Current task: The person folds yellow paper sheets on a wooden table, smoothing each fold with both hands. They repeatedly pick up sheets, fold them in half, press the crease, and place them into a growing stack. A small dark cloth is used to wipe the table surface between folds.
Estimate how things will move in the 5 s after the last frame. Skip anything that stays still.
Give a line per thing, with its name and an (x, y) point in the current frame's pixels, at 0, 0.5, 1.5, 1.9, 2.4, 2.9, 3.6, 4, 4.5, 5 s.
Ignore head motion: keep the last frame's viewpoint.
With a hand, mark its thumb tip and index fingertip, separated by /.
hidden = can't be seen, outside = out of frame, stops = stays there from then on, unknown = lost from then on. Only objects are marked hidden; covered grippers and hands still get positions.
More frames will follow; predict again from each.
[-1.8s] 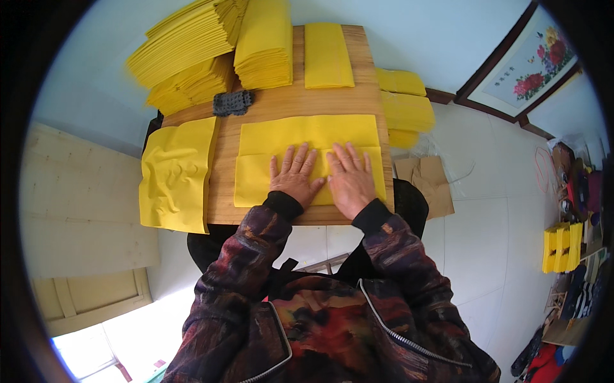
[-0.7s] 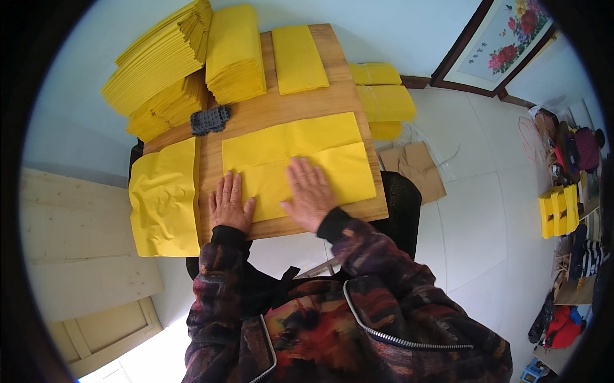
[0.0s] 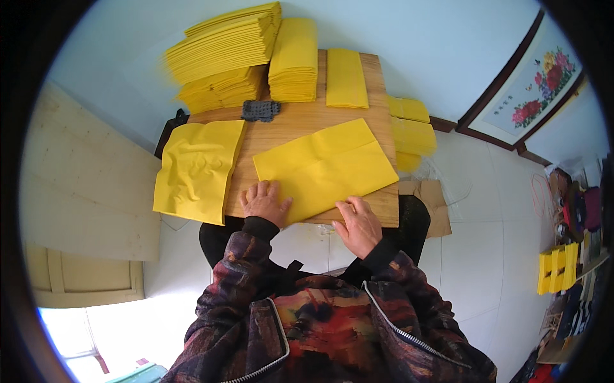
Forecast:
yellow paper sheet: (324, 169) (309, 180) (319, 183) (322, 186) (321, 190) (320, 198) (319, 192) (317, 185) stops
left hand: (288, 201)/(275, 182) (292, 206)/(289, 190) (310, 194)/(306, 169) (320, 183)/(320, 161) (285, 194)/(290, 168) (255, 236)/(278, 206) (264, 215)/(269, 202) (258, 187)/(259, 180) (258, 190)/(248, 192) (259, 189)/(250, 188)
right hand: (337, 223)/(342, 205) (347, 185)/(341, 170) (364, 205)/(363, 181) (350, 205)/(351, 179) (362, 225)/(365, 193) (382, 228)/(372, 207) (387, 212)/(379, 205) (381, 193)/(384, 190) stops

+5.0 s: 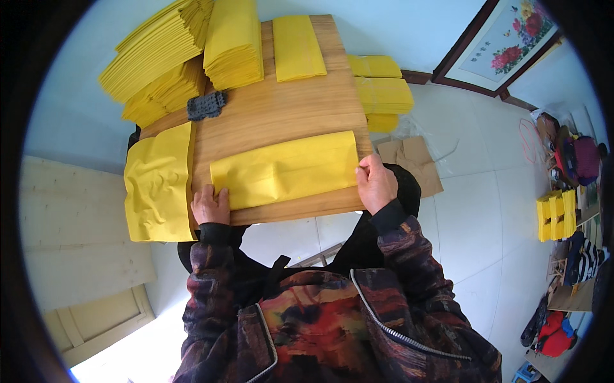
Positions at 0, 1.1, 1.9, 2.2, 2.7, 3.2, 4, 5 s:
left hand: (224, 190)/(215, 192) (222, 188)/(212, 191) (224, 190)/(216, 192) (222, 188)/(214, 189) (312, 208)/(299, 172) (265, 200)/(252, 173) (263, 203)/(250, 175) (239, 195)/(223, 172)
right hand: (359, 170)/(365, 166) (300, 211)/(305, 176) (308, 209)/(313, 170) (314, 206)/(309, 171) (311, 205)/(308, 172) (302, 202)/(308, 165) (334, 187)/(352, 151) (319, 176)/(333, 144)

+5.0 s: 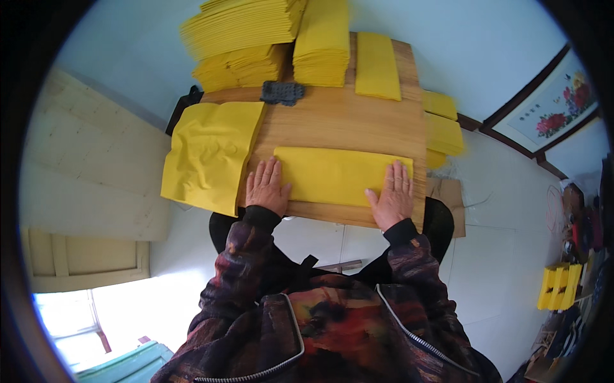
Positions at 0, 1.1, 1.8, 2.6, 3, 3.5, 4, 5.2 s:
yellow paper sheet: (341, 177) (349, 176) (355, 175) (349, 176) (349, 176) (341, 176) (341, 176) (349, 182)
left hand: (290, 187)/(281, 160) (305, 173)/(295, 147) (306, 176)/(294, 151) (306, 174)/(294, 149) (306, 174)/(294, 149) (343, 195)/(341, 165) (287, 189)/(279, 163) (296, 188)/(281, 170)
right hand: (370, 191)/(391, 166) (343, 188)/(355, 158) (394, 169)/(415, 148) (356, 185)/(377, 155) (395, 187)/(415, 162) (355, 176)/(359, 152) (353, 179)/(359, 153) (364, 235)/(368, 226)

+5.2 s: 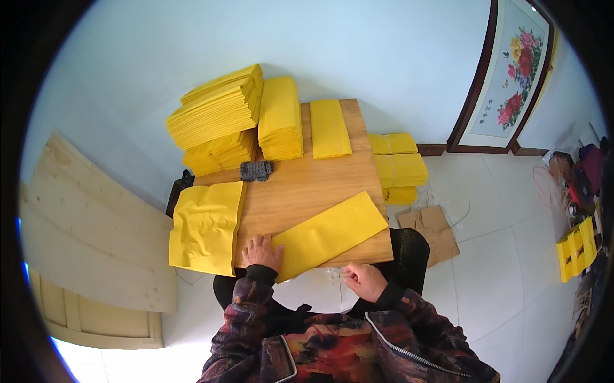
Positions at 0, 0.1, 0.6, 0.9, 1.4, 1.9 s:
yellow paper sheet: (326, 235) (332, 240) (340, 248) (347, 243) (342, 136) (330, 133)
left hand: (282, 248)/(267, 235) (287, 255)/(276, 249) (306, 265)/(298, 265) (329, 255)/(333, 249) (332, 146)/(331, 139) (316, 143)/(310, 131)
right hand: (345, 274)/(347, 267) (343, 282)/(347, 276) (351, 268)/(354, 267) (365, 258)/(364, 256) (360, 139)/(360, 138) (343, 132)/(343, 131)

